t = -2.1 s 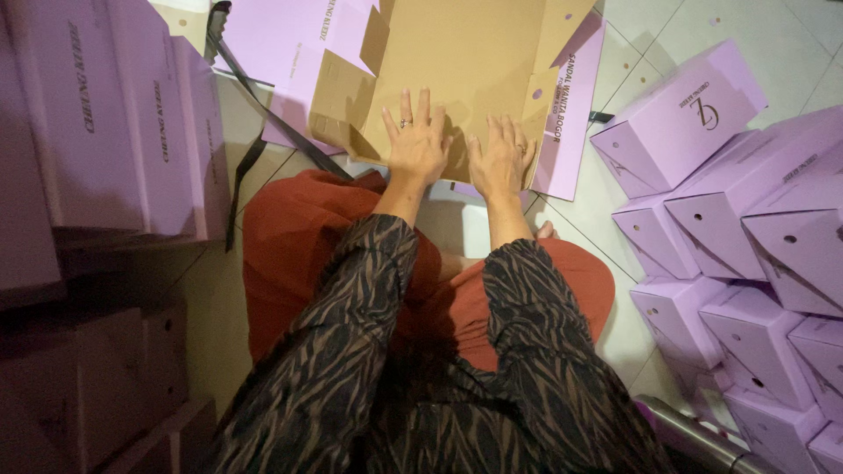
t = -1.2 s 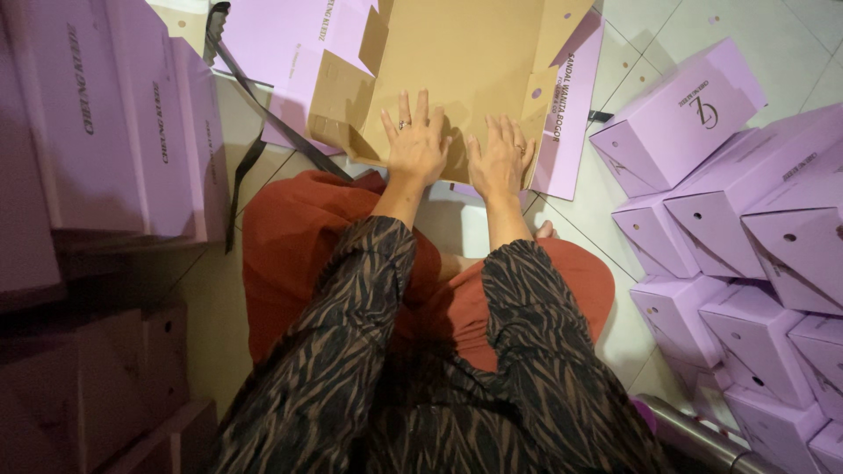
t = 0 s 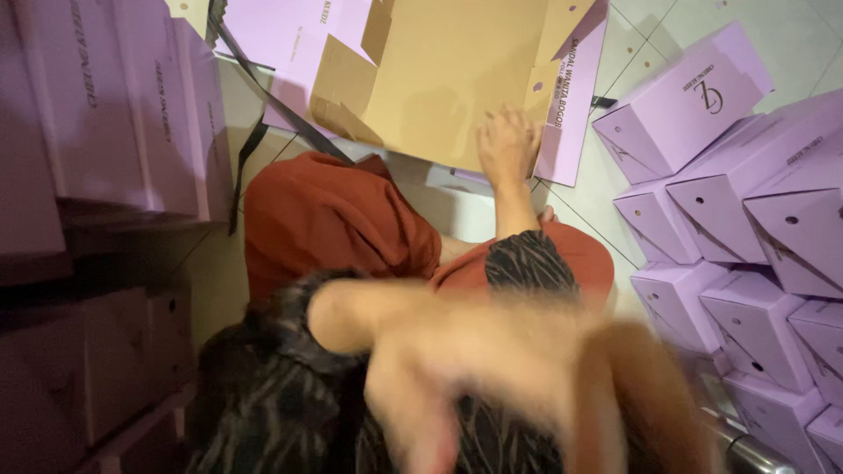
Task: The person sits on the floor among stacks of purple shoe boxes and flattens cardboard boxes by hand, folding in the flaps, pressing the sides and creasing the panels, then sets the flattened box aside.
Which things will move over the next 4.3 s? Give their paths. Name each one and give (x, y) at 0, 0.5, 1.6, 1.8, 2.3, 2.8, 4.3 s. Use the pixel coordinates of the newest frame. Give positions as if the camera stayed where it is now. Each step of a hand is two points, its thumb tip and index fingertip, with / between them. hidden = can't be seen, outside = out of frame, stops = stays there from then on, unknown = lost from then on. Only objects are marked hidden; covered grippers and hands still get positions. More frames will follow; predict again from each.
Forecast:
unfolded purple shoe box with brown interior: (454, 63) (462, 50) (509, 48) (500, 54) (450, 55) (484, 52) (479, 79)
left hand: (538, 400)/(604, 367) (344, 82)/(318, 75) (407, 95)/(402, 75) (395, 75)/(388, 65) (405, 80)/(403, 66) (423, 114)/(421, 61) (406, 84)/(410, 83)
right hand: (481, 127)/(489, 111) (522, 142)/(534, 124) (469, 150)/(470, 113) (509, 156)/(513, 116) (501, 170)/(488, 140) (501, 155)/(491, 139) (411, 186)/(406, 140)

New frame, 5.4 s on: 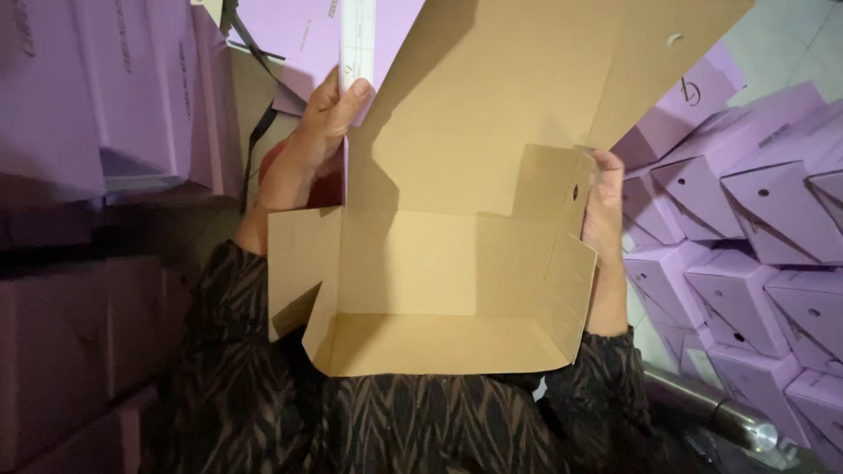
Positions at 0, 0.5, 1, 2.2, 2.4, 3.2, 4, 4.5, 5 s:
unfolded purple shoe box with brown interior: (468, 191) (469, 190) (466, 175) (486, 73) (477, 73) (477, 44) (457, 53) (446, 58) (442, 59)
left hand: (366, 86)/(378, 62) (368, 112)/(358, 28) (324, 63)/(325, 12) (375, 112)/(372, 81) (376, 110)/(371, 82) (435, 113)/(443, 86) (469, 135)/(467, 133) (455, 152)/(460, 134) (466, 139)/(465, 137)
right hand: (588, 167)/(593, 151) (586, 166)/(601, 145) (550, 168)/(574, 122) (466, 155)/(472, 129) (423, 168)/(408, 157) (462, 143)/(471, 140) (493, 164)/(507, 115) (473, 157)/(500, 116) (490, 159)/(493, 115)

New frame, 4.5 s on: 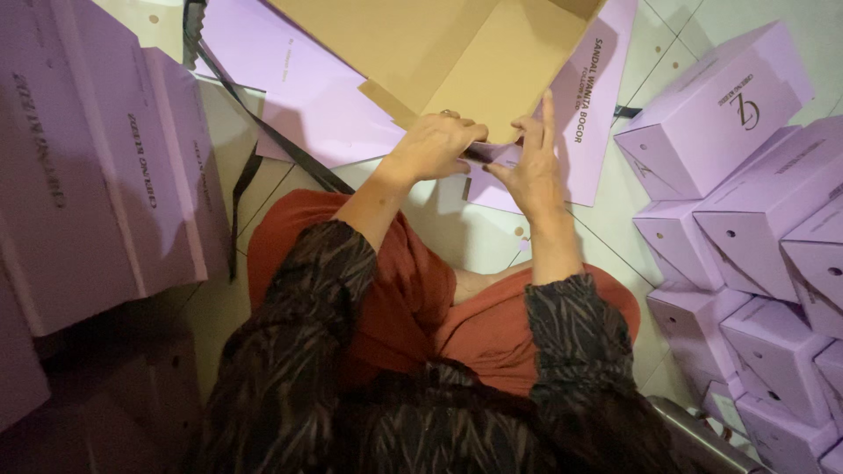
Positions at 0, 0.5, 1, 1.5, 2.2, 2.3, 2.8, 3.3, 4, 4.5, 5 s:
left hand: (465, 163)/(471, 143) (478, 150)/(476, 147) (492, 159)/(494, 124) (472, 152)/(478, 125) (474, 150)/(473, 140) (472, 150)/(471, 141) (463, 157)/(462, 149) (439, 158)/(461, 137) (447, 160)/(450, 162) (466, 149)/(474, 141) (460, 160)/(468, 159)
right hand: (485, 167)/(516, 124) (503, 168)/(509, 121) (506, 166)/(545, 98) (494, 171)/(540, 111) (488, 176)/(532, 123) (483, 169)/(533, 119) (476, 167)/(537, 122) (486, 172)/(491, 162) (484, 171)/(481, 162) (495, 167)/(482, 157) (491, 166)/(491, 168)

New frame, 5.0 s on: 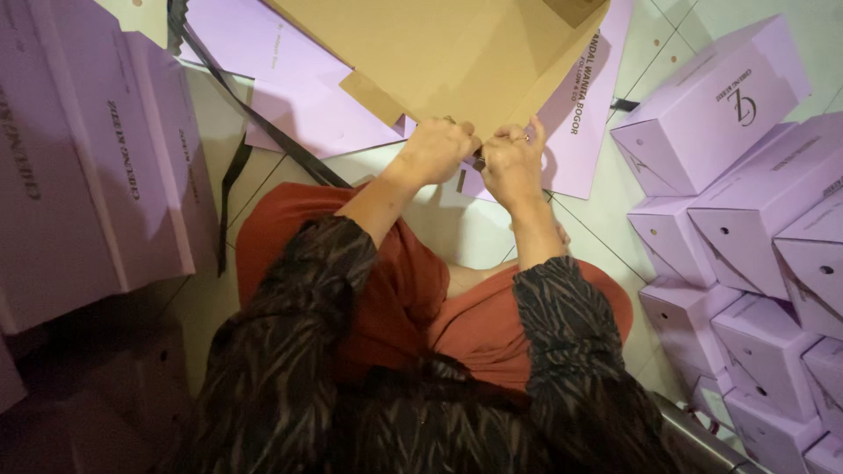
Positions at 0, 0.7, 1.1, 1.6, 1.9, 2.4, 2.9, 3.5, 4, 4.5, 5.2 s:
unfolded purple shoe box with brown interior: (450, 55) (453, 63) (462, 61) (464, 58) (465, 57) (466, 59) (466, 56) (465, 60) stops
left hand: (455, 153)/(463, 152) (466, 168)/(482, 167) (469, 151)/(475, 148) (448, 150)/(433, 145) (452, 147)/(442, 157) (451, 148)/(439, 156) (449, 147)/(440, 152) (448, 148)/(437, 152) (446, 149)/(441, 153) (442, 149)/(441, 164) (454, 150)/(447, 166)
right hand: (486, 160)/(486, 161) (502, 185)/(503, 164) (481, 183)/(482, 168) (466, 170)/(468, 168) (461, 174)/(456, 166) (460, 159)/(456, 162) (460, 159)/(461, 170) (462, 169)/(458, 168) (458, 155)/(454, 159) (459, 150)/(465, 159) (462, 162)/(458, 158)

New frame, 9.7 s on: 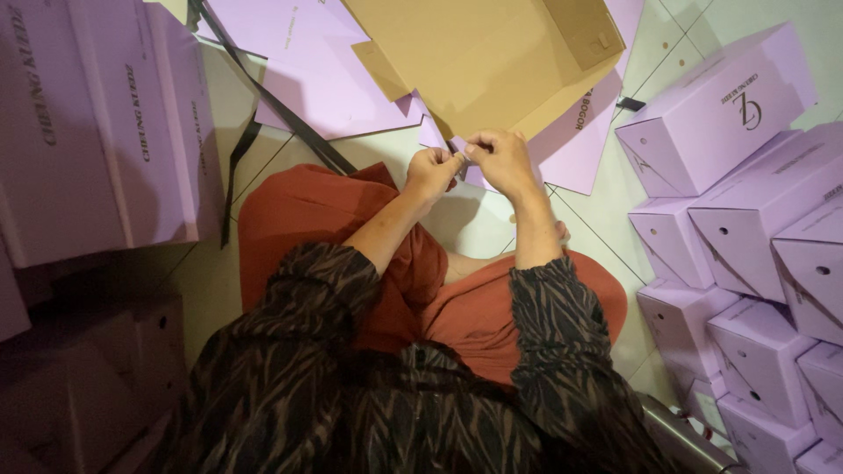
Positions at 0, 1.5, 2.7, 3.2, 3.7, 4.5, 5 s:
left hand: (461, 155)/(454, 170) (457, 151)/(457, 164) (466, 154)/(461, 168) (465, 155)/(459, 165) (473, 171)/(466, 173) (448, 160)/(451, 160) (448, 169)/(450, 171)
right hand: (468, 149)/(470, 147) (470, 149)/(472, 142) (470, 150)/(473, 145) (475, 154)/(470, 149) (484, 165)/(481, 160) (456, 175)/(458, 170) (468, 183)/(468, 179)

